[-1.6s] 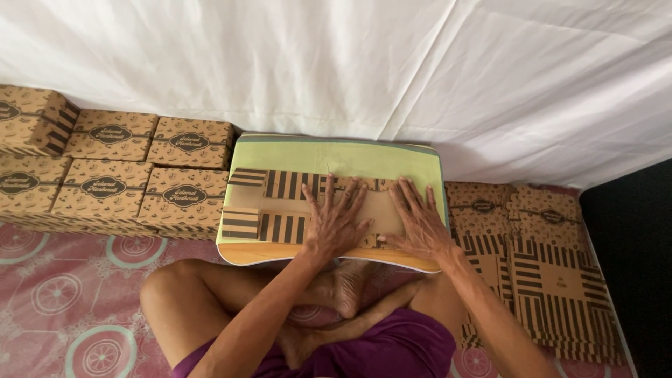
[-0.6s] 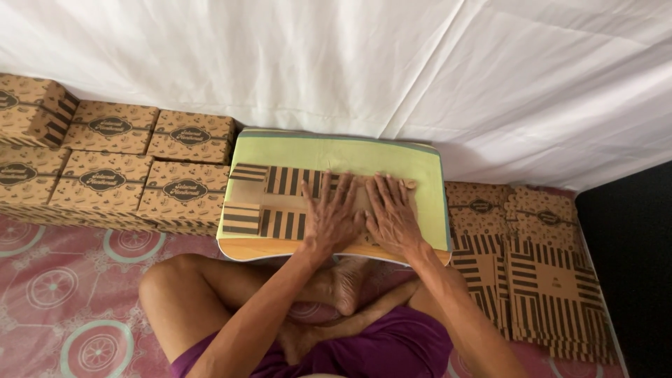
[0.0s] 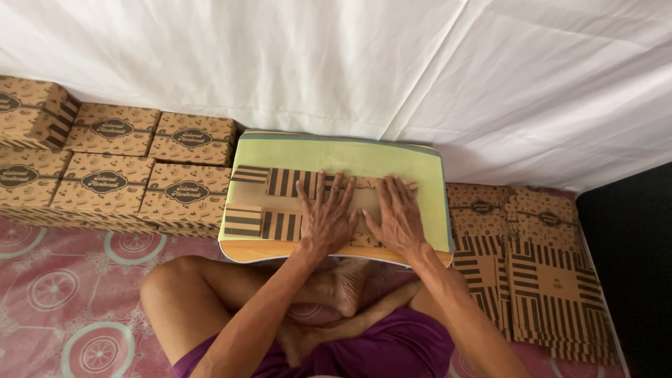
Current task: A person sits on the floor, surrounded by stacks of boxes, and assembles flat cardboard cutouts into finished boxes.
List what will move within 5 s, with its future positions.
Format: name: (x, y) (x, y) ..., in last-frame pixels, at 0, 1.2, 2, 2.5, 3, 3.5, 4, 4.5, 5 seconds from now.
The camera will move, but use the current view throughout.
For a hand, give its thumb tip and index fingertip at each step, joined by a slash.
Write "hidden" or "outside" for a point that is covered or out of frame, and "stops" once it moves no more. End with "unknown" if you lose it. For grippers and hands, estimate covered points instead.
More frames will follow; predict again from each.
left hand: (359, 212)/(354, 181) (360, 210)/(350, 182) (332, 214)/(332, 183) (282, 200)/(265, 170) (284, 201)/(268, 168) (283, 205)/(278, 186) (313, 209)/(309, 176) (298, 203)/(292, 172) (323, 207)/(321, 174)
right hand: (364, 214)/(377, 182) (365, 210)/(360, 182) (363, 213)/(371, 182) (349, 226)/(358, 179) (342, 238)/(347, 180) (332, 241)/(333, 189) (321, 240)/(321, 189) stops

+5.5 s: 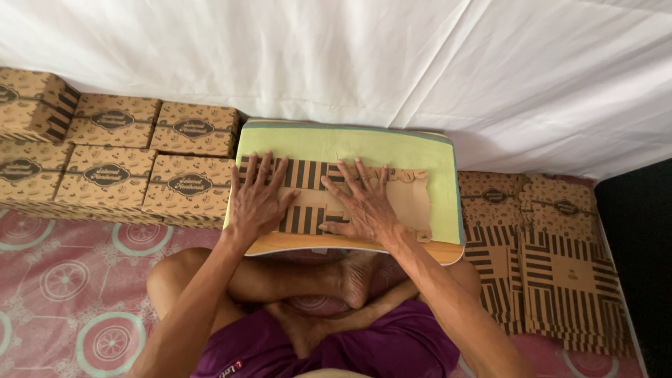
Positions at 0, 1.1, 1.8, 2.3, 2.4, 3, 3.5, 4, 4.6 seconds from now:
left hand: (300, 191)/(287, 161) (303, 192)/(283, 156) (288, 184)/(269, 149) (286, 202)/(266, 163) (287, 199)/(270, 160) (290, 206)/(274, 172) (317, 201)/(300, 164) (305, 199)/(286, 164) (300, 202)/(286, 168)

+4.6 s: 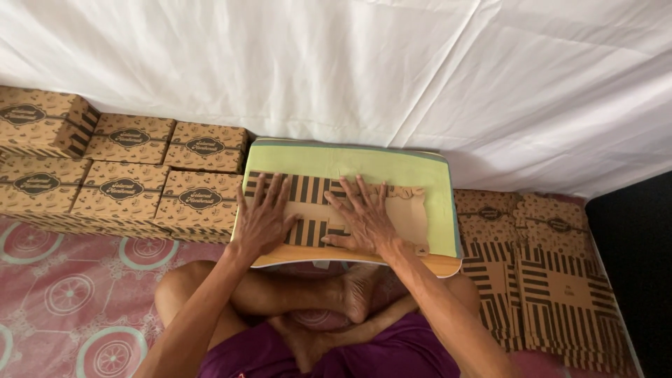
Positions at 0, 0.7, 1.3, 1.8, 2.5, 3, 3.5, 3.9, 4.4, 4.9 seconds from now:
left hand: (302, 213)/(289, 182) (325, 210)/(311, 179) (298, 209)/(278, 178) (278, 219)/(258, 187) (318, 207)/(308, 178) (317, 208)/(307, 179) (318, 206)/(308, 179) (318, 207)/(307, 179) (317, 207)/(307, 179) (335, 213)/(332, 184)
right hand: (324, 241)/(324, 193) (324, 241)/(323, 193) (326, 243)/(323, 194) (323, 244)/(323, 195) (325, 244)/(324, 195) (336, 245)/(342, 194) (346, 243)/(353, 194) stops

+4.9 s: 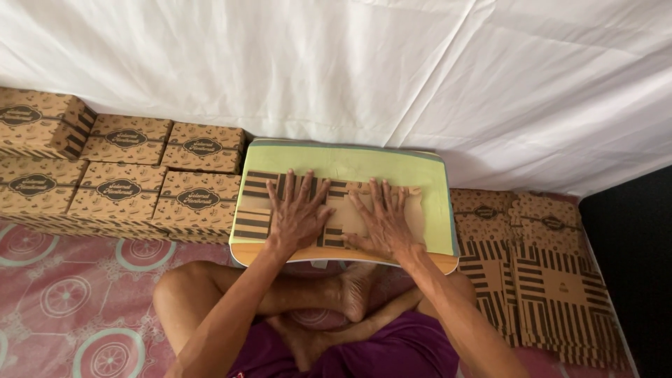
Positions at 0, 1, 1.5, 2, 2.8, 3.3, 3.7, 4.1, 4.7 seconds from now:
left hand: (333, 210)/(330, 181) (315, 212)/(311, 177) (316, 210)/(310, 179) (314, 209)/(307, 180) (315, 211)/(306, 181) (237, 218)/(228, 202) (233, 240)/(228, 230) (242, 252)/(230, 240) (256, 235)/(244, 218)
right hand: (346, 238)/(350, 193) (346, 237)/(350, 191) (384, 212)/(392, 176) (419, 200)/(419, 181) (415, 193)/(417, 194) (415, 212)/(417, 199) (366, 259)/(363, 248) (373, 256)/(373, 259) (340, 251)/(339, 235)

